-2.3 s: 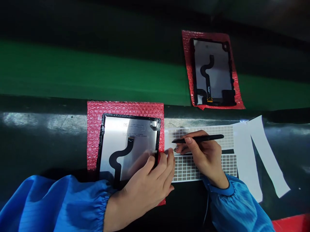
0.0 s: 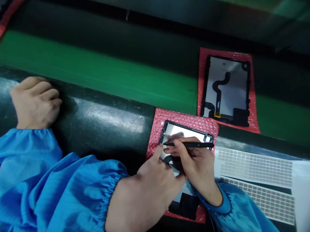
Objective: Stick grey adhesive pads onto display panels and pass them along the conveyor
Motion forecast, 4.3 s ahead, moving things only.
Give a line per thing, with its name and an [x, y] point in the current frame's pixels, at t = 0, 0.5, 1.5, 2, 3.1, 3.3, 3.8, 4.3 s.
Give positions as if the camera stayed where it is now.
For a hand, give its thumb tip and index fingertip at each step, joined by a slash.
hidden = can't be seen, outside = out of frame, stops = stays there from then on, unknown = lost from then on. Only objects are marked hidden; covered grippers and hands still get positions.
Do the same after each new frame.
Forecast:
black tweezers: [189, 144] [247, 167] [260, 181] [262, 182] [264, 184] [277, 197] [249, 203] [246, 200]
display panel on pink bubble wrap: [182, 166] [178, 176] [140, 55] [132, 85] stops
display panel on pink bubble wrap: [227, 90] [227, 90] [227, 90] hidden [179, 170] [179, 167] [172, 158] [172, 158]
left hand: [151, 167]/[148, 158] [160, 156]/[150, 155] [121, 21]/[116, 21] unknown
right hand: [175, 141]/[173, 142] [232, 157]/[222, 156] [250, 174]/[237, 168] [256, 178]/[238, 169] [256, 177]/[242, 171] [267, 188]/[253, 181] [232, 197]/[227, 194] [229, 194]/[226, 193]

